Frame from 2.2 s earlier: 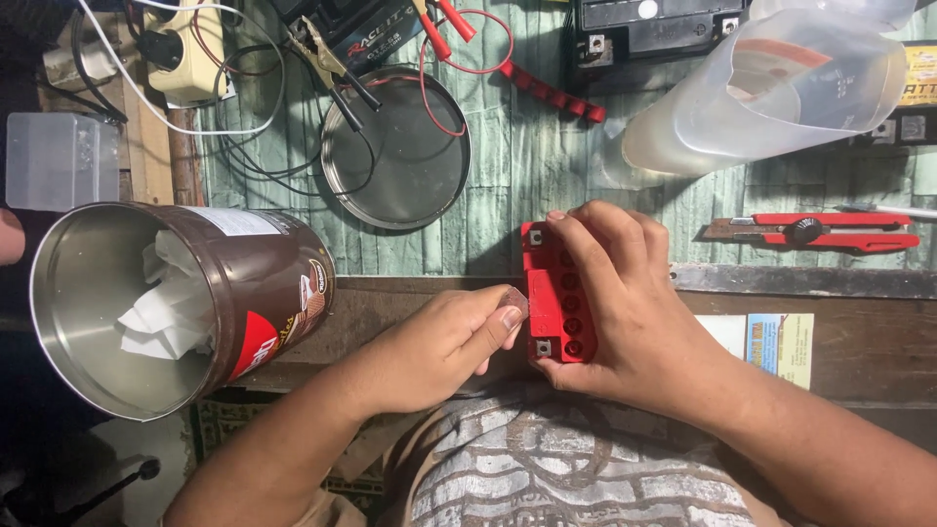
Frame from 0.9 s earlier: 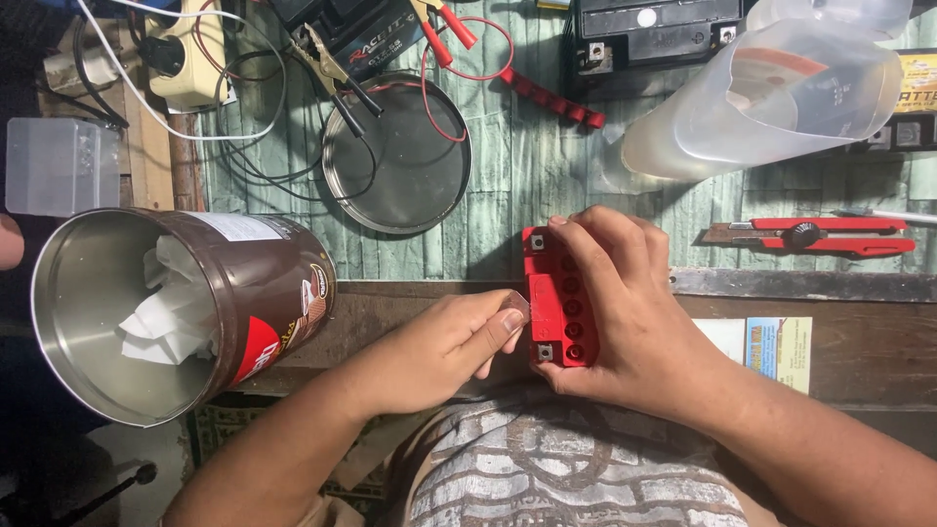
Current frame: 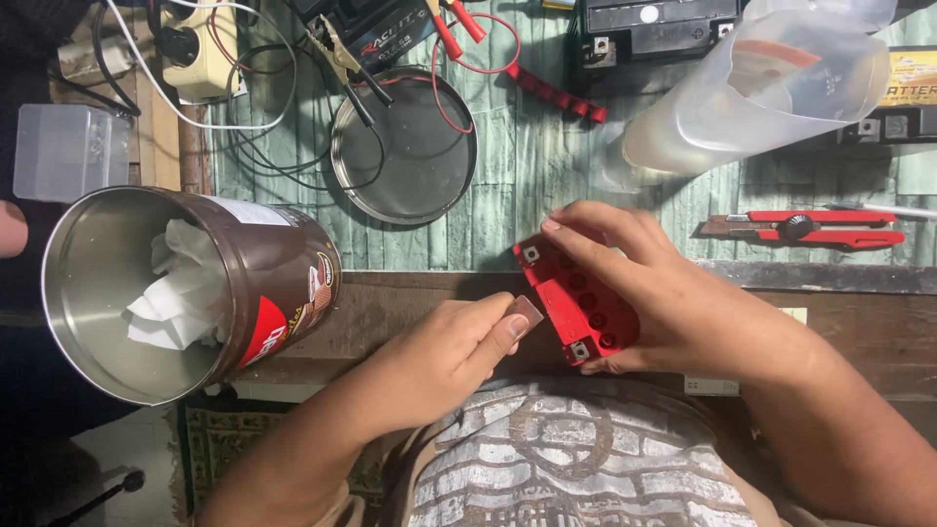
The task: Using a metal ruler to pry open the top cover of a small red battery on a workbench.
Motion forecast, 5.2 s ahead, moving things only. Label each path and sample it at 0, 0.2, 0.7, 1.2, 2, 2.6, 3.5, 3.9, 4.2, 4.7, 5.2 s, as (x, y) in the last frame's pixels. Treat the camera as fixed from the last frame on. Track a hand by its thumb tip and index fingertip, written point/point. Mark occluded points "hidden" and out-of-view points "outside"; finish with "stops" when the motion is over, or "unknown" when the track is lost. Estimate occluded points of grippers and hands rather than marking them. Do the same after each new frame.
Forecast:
small red-topped battery: (577, 297) (592, 294) (610, 284) (603, 299) (601, 290) (590, 288) (586, 283) stops
flat rusty metal ruler blade: (523, 312) (498, 311) (585, 327) (676, 306) (699, 270) (676, 265) (628, 334) (629, 332) (625, 327) (619, 324) (624, 330)
left hand: (522, 319)/(496, 350) (487, 322)/(480, 352) (559, 311)/(573, 284) (591, 360)/(627, 232) (581, 334)/(597, 256) (587, 295)/(597, 253) (600, 321)/(562, 238) (603, 327)/(564, 237) (593, 328)/(567, 233) (577, 324)/(566, 231) (573, 308)/(579, 227)
right hand: (576, 372)/(548, 228) (614, 353)/(570, 246) (688, 397)/(635, 305) (691, 349)/(677, 291) (704, 327)/(692, 262) (684, 329)/(675, 263) (648, 365)/(642, 312) (648, 361)/(647, 309) (642, 357)/(643, 308) (640, 354)/(643, 315) (638, 349)/(672, 373)

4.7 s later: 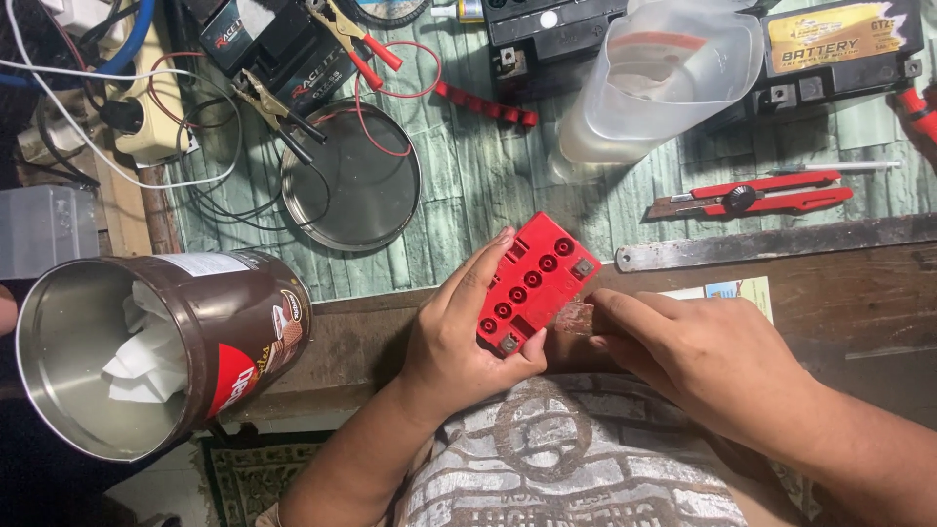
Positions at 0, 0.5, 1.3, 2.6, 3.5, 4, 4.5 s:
small red-topped battery: (531, 284) (525, 287) (527, 289) (524, 287) (540, 316) stops
flat rusty metal ruler blade: (581, 319) (586, 325) (573, 316) hidden (602, 313) (655, 359) (685, 402)
left hand: (534, 327)/(503, 240) (515, 315)/(514, 235) (523, 291)/(541, 200) (521, 289)/(535, 201) (566, 397)/(492, 240) (554, 385)/(500, 241) (556, 386)/(497, 244)
right hand: (605, 346)/(603, 307) (601, 342)/(637, 361) (574, 330)/(612, 356) (569, 332)/(576, 335) (608, 322)/(623, 369) (610, 319)/(611, 362) (598, 318)/(601, 359)

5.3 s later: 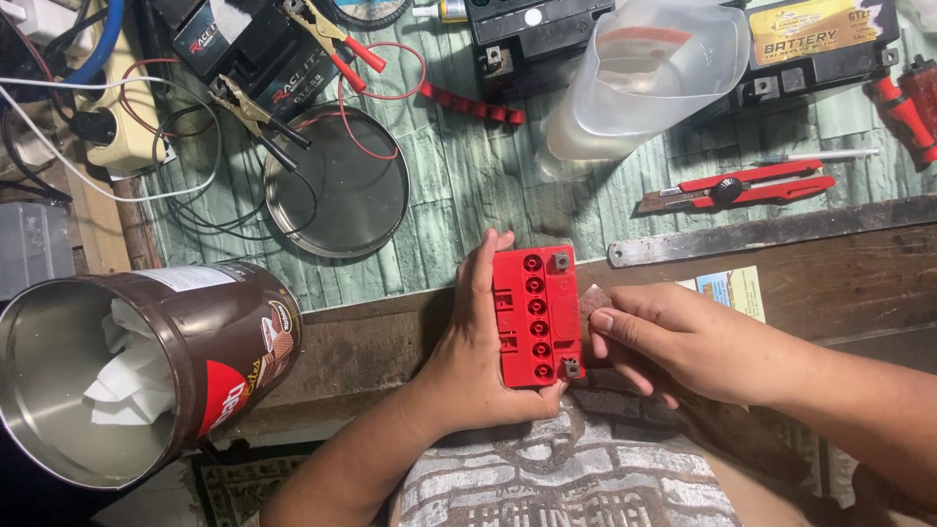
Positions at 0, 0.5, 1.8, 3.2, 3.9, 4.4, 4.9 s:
flat rusty metal ruler blade: (676, 395) (600, 303) (695, 398) (690, 391) (683, 389) (595, 298) (600, 295)
right hand: (593, 312)/(603, 357) (590, 312)/(608, 361) (588, 308)/(604, 353) (596, 305)/(625, 349) (592, 312)/(624, 354) (594, 315)/(625, 339) (592, 312)/(619, 347)

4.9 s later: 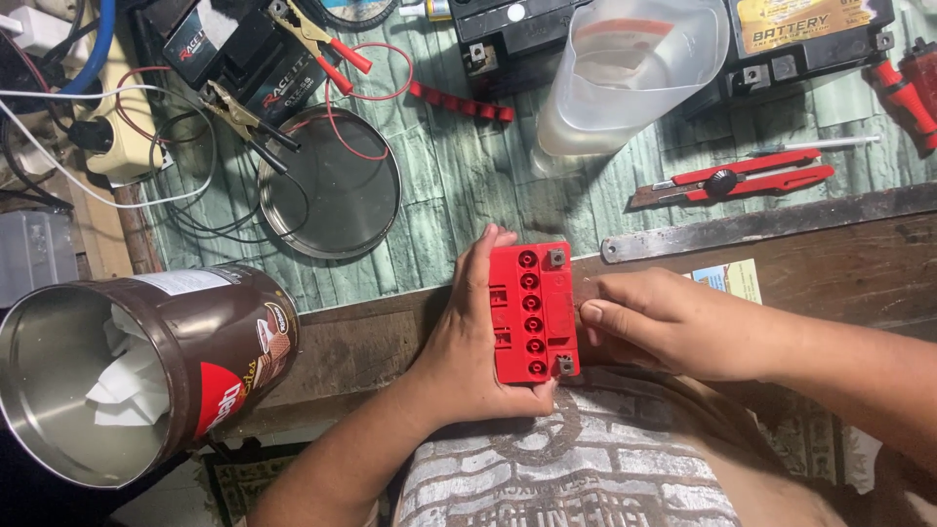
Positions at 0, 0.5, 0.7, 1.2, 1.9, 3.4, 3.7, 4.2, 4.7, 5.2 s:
small red-topped battery: (533, 312) (532, 314) (534, 312) (529, 307) (513, 306) (534, 306) (551, 298) (522, 273) (529, 273) (530, 276)
flat rusty metal ruler blade: (589, 293) (610, 289) (780, 254) (742, 251) (694, 256) stops
red utility knife: (729, 181) (729, 181) (729, 181) (729, 181) (729, 181) (715, 179) (744, 184) (659, 324) (630, 326) (626, 334)
left hand: (551, 380)/(490, 229) (547, 387)/(491, 232) (548, 379)/(489, 228) (557, 364)/(484, 260) (475, 367)/(422, 211) (521, 370)/(485, 260) (565, 351)/(497, 272) (564, 329)/(457, 244) (588, 350)/(476, 202) (582, 346)/(475, 205)
right hand: (585, 310)/(614, 344) (613, 306)/(655, 328) (654, 281)/(634, 254) (602, 275)/(602, 223) (566, 329)/(543, 234) (742, 208)/(734, 160) (740, 225)/(753, 164) (642, 307)/(661, 331) (618, 310)/(612, 323) (605, 314)/(622, 326)

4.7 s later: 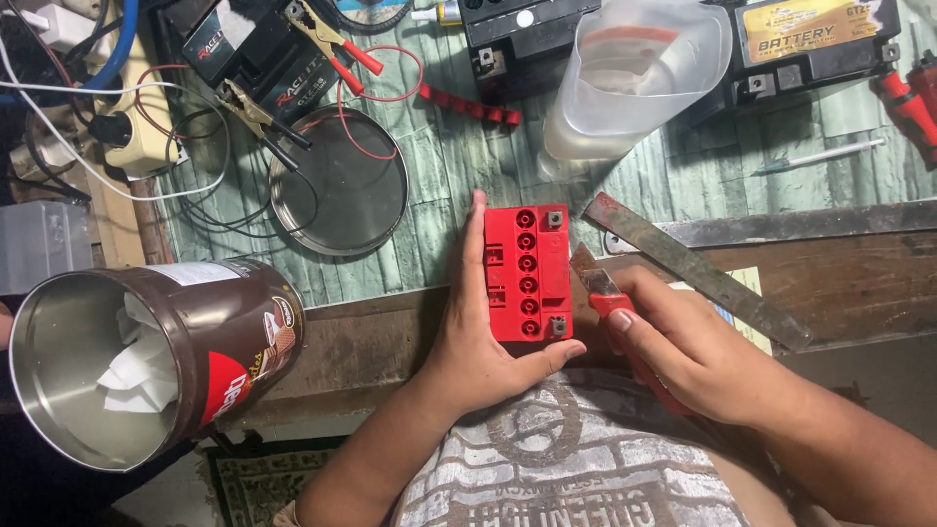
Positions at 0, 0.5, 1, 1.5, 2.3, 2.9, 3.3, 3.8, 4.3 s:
red utility knife: (627, 329) (623, 337) (624, 334) (630, 335) (627, 325) (653, 346) (642, 333) (633, 323) (646, 299)
left hand: (583, 352)/(477, 203) (578, 347)/(476, 206) (575, 341)/(473, 209) (555, 353)/(488, 198) (560, 352)/(494, 201) (561, 351)/(492, 198) (562, 352)/(490, 202) (557, 352)/(489, 202) (527, 354)/(499, 183)
right hand: (616, 313)/(610, 326) (603, 317)/(619, 330) (598, 319)/(620, 328) (608, 315)/(611, 337) (590, 299)/(610, 323) (598, 292)/(576, 320) (590, 294)/(623, 323) (592, 299)/(605, 318) (638, 328)/(653, 294)

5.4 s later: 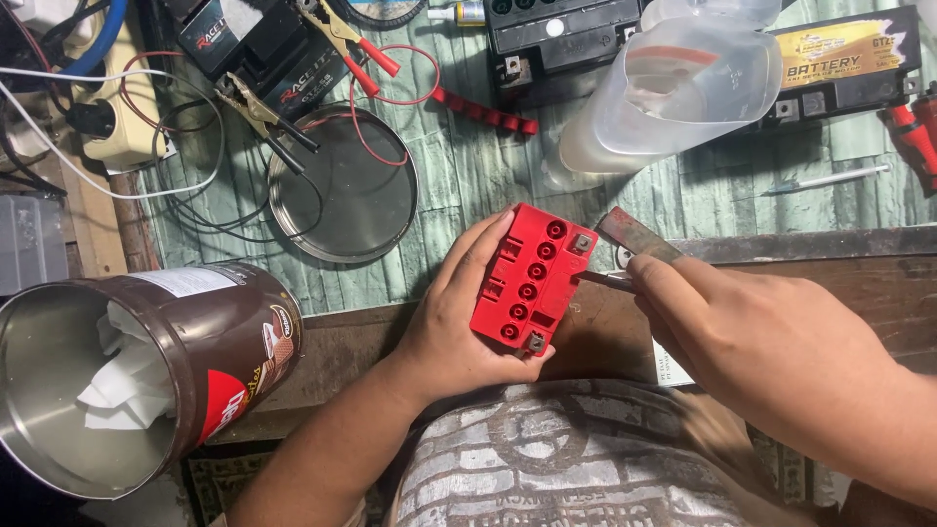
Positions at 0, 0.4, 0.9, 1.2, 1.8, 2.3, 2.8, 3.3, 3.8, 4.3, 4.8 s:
small red-topped battery: (533, 281) (534, 281) (533, 280) (532, 282) (523, 266) (508, 301) (517, 318) (516, 326) (523, 321) stops
red utility knife: (630, 285) (609, 285) (614, 271) (610, 273) (689, 280) (653, 250) (630, 224) (592, 248) stops
left hand: (552, 354)/(506, 217) (544, 349)/(505, 215) (546, 351)/(508, 212) (546, 349)/(505, 213) (521, 341)/(499, 210) (456, 357)/(503, 231) (465, 370)/(521, 249) (491, 376)/(535, 265) (494, 369)/(541, 264) stops
right hand: (653, 316)/(670, 301) (707, 308)/(672, 310) (624, 309)/(614, 231) (628, 305)/(628, 259) (674, 309)/(635, 244) (678, 294)/(654, 231) (654, 263)/(641, 218) (580, 351)/(557, 306) (575, 349)/(576, 314) (569, 335)/(587, 321) (577, 344)/(566, 308)

